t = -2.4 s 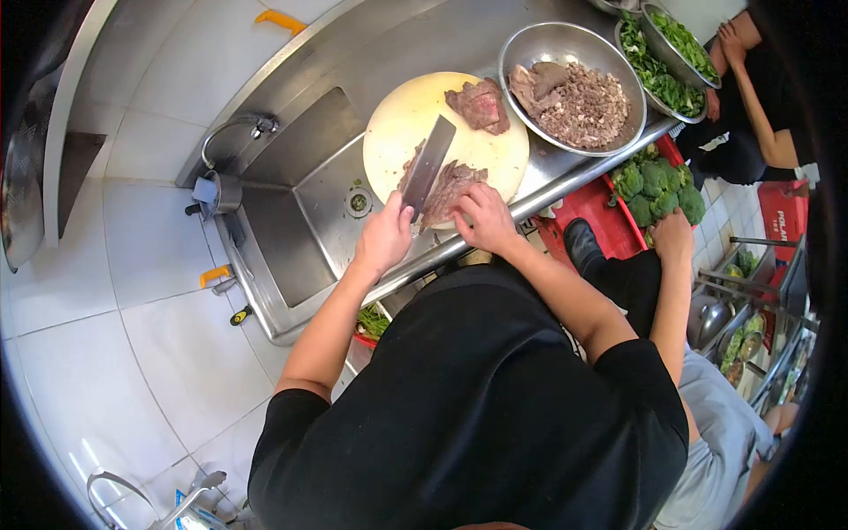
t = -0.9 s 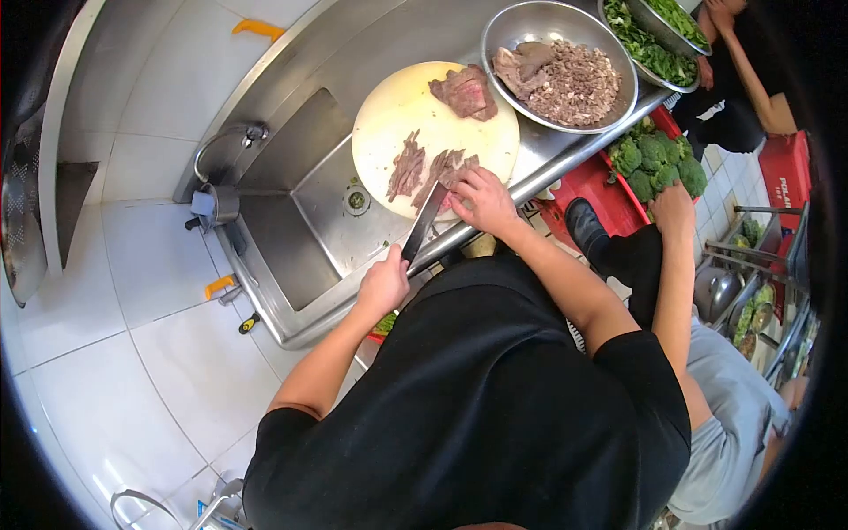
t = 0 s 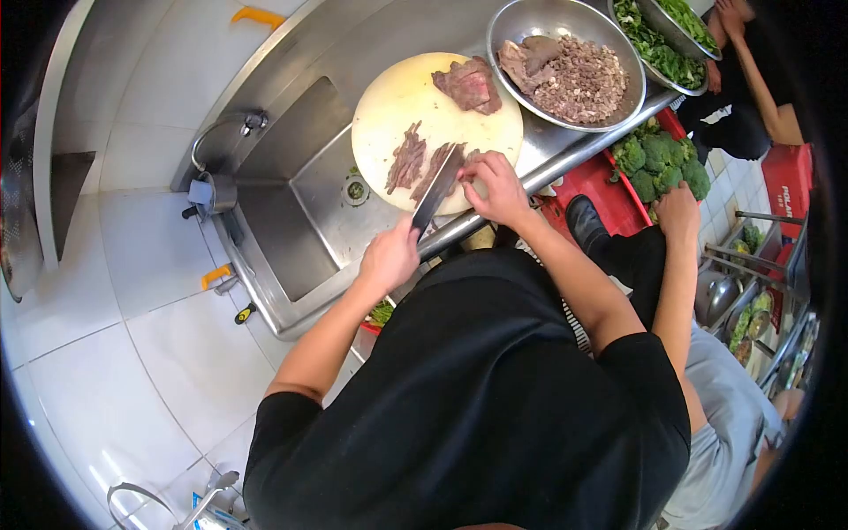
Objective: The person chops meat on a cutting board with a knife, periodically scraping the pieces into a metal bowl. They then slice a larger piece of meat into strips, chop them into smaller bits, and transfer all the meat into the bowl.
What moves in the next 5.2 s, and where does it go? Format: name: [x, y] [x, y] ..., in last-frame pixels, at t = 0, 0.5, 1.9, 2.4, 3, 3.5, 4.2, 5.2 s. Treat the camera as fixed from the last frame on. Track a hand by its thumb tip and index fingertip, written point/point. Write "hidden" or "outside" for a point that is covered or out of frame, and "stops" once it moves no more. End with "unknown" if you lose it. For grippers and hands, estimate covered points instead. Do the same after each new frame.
steel cleaver: [436, 191] [420, 164] [451, 177] [438, 199] [448, 184] [451, 187] [455, 182] [423, 164]
left hand: [415, 233]/[406, 228] [404, 202]/[396, 198] [434, 219]/[425, 213] [423, 237]/[413, 229] [430, 225]/[421, 219] [428, 231]/[420, 221] [433, 221]/[424, 215] [400, 198]/[397, 195]
right hand: [468, 184]/[470, 172] [462, 189]/[462, 177] [464, 184]/[467, 175] [466, 184]/[469, 175] [469, 185]/[471, 176] [474, 186]/[474, 179] [474, 189]/[475, 178] [460, 140]/[465, 110]

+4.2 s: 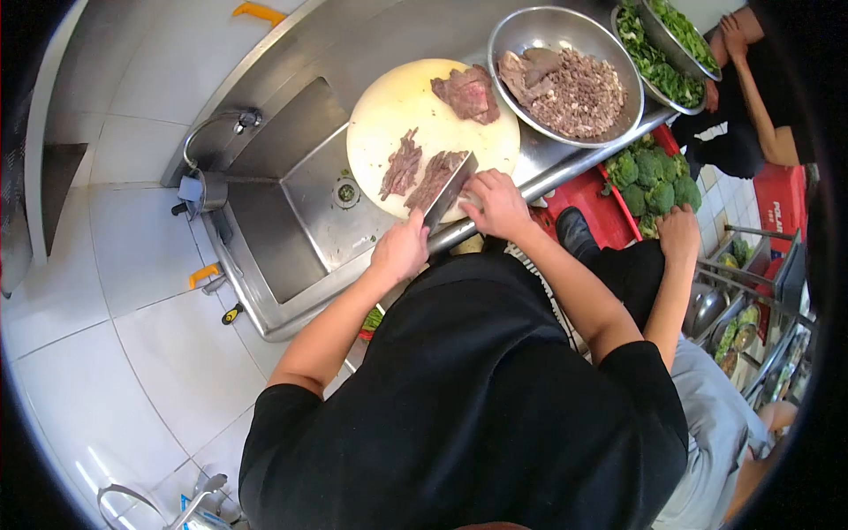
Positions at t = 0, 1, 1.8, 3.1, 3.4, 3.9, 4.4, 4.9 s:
steel cleaver: [449, 192] [419, 172] [400, 186] [341, 176] [356, 174] [357, 166] [366, 181] [378, 178]
bunch of cut meat pieces: [436, 178] [430, 181] [419, 175] [413, 174] [422, 167] [421, 170] [450, 166] [453, 167]
left hand: [425, 230]/[417, 224] [394, 205]/[391, 202] [365, 194]/[361, 191] [343, 209]/[340, 214] [351, 211]/[342, 210] [349, 201]/[341, 200] [352, 223]/[345, 221] [367, 219]/[360, 216]
right hand: [468, 200]/[469, 189] [457, 150]/[463, 121] [436, 157]/[437, 159] [413, 186]/[407, 153] [399, 189]/[406, 157] [427, 190]/[437, 164] [392, 175]/[391, 167] [396, 176]/[396, 169]

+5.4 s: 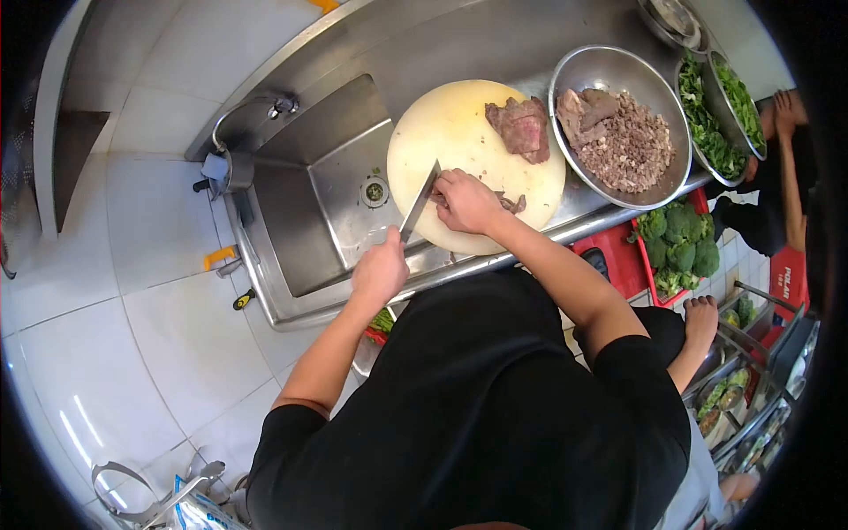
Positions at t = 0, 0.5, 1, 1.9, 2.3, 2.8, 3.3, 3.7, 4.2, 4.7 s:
steel cleaver: [419, 203] [427, 195] [437, 189] [442, 210] [452, 205] [462, 191] [451, 212] [458, 194] [470, 183] [478, 184]
bunch of cut meat pieces: [493, 201] [468, 201] [451, 200] [454, 197] [453, 197] [454, 196] stops
left hand: [400, 247]/[394, 240] [409, 241]/[400, 234] [419, 239]/[411, 231] [429, 254]/[418, 246] [440, 250]/[429, 241] [452, 236]/[441, 227] [435, 255]/[425, 247] [437, 239]/[428, 230] [449, 226]/[439, 216] [458, 229]/[448, 218]
right hand: [444, 206]/[442, 195] [446, 208]/[447, 199] [452, 208]/[450, 199] [463, 207]/[462, 199] [468, 208]/[468, 200] [470, 214]/[473, 204] [461, 224]/[477, 193] [472, 210]/[476, 202] [478, 209]/[481, 204] [482, 212]/[483, 206]

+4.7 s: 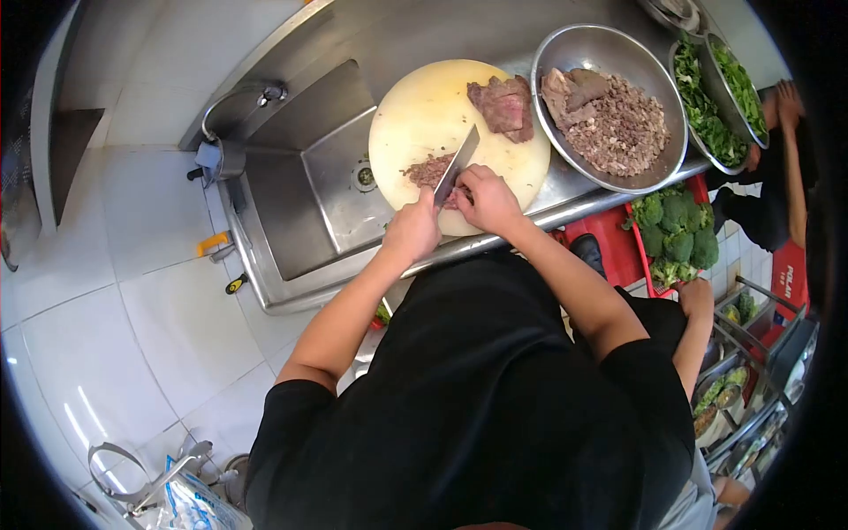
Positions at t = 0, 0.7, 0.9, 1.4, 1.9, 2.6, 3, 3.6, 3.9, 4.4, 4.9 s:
steel cleaver: [456, 166] [444, 205] [462, 182] [449, 197] [430, 187] [437, 190] [438, 197] [454, 177] [453, 193] [456, 189] [444, 214]
left hand: [436, 211]/[426, 200] [423, 251]/[413, 243] [445, 232]/[434, 221] [429, 237]/[419, 228] [401, 221]/[394, 213] [406, 224]/[400, 214] [408, 234]/[403, 223] [424, 215]/[418, 200] [424, 228]/[417, 217] [423, 226]/[417, 215] [415, 253]/[408, 241]
right hand: [461, 194]/[462, 188] [469, 199]/[470, 193] [468, 200]/[472, 194] [460, 217]/[477, 179] [442, 205]/[466, 176] [452, 196]/[459, 186] [460, 192]/[463, 188] [466, 198]/[469, 194] [468, 197]/[469, 194] [477, 200]/[477, 196] [478, 211]/[480, 201]

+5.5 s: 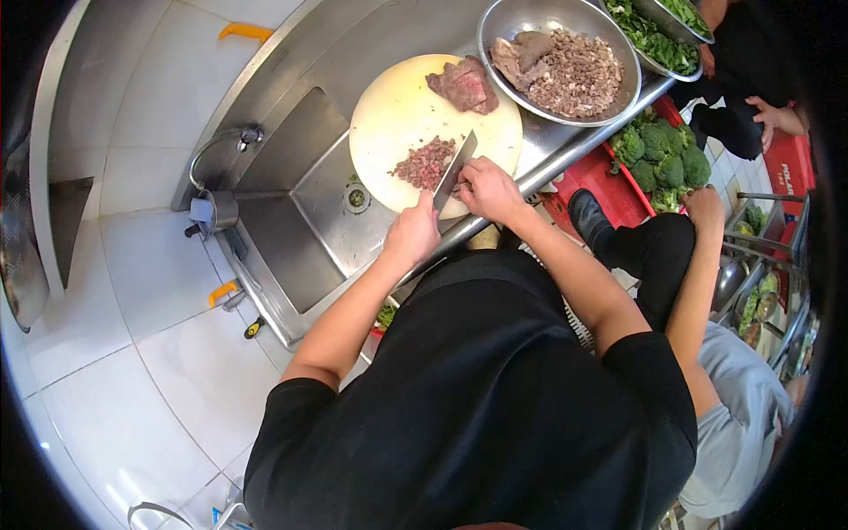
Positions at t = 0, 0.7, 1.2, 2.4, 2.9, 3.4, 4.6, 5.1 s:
steel cleaver: [454, 171] [435, 172] [429, 175] [428, 177] [428, 177] [432, 187] [440, 180] [445, 185]
left hand: [436, 214]/[425, 204] [418, 211]/[407, 206] [411, 213]/[402, 207] [408, 215]/[400, 210] [409, 216]/[402, 210] [414, 230]/[406, 224] [418, 222]/[410, 217] [422, 227]/[415, 221]
right hand: [467, 189]/[466, 183] [452, 183]/[464, 158] [449, 194]/[451, 177] [449, 189]/[449, 178] [448, 189]/[449, 178] [449, 188]/[453, 182] [467, 196]/[465, 178] [471, 194]/[470, 177]

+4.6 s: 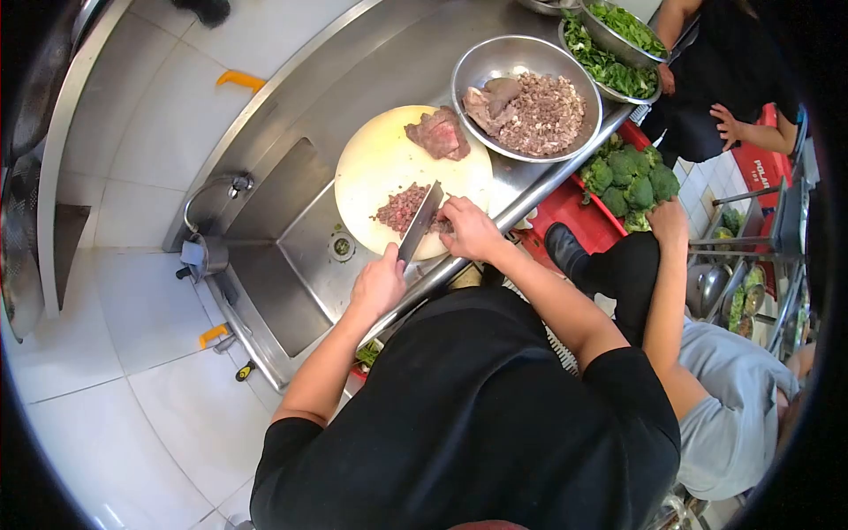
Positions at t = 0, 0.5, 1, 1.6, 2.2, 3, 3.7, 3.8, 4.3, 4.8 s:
steel cleaver: [420, 223] [425, 227] [428, 224] [420, 227] [420, 238] [429, 237] [433, 235] [436, 235] [440, 231] [444, 231]
left hand: [402, 262]/[394, 258] [406, 267]/[399, 261] [408, 267]/[400, 259] [404, 262]/[396, 255] [406, 277]/[398, 272] [414, 277]/[404, 270] [415, 275]/[407, 268] [419, 276]/[410, 268] [421, 273]/[413, 262] [428, 268]/[421, 260]
right hand: [445, 236]/[443, 220] [449, 234]/[447, 219] [454, 233]/[450, 221] [440, 230]/[439, 222] [442, 231]/[442, 227] [456, 231]/[452, 225] [458, 230]/[457, 227] [457, 230]/[457, 228] stops

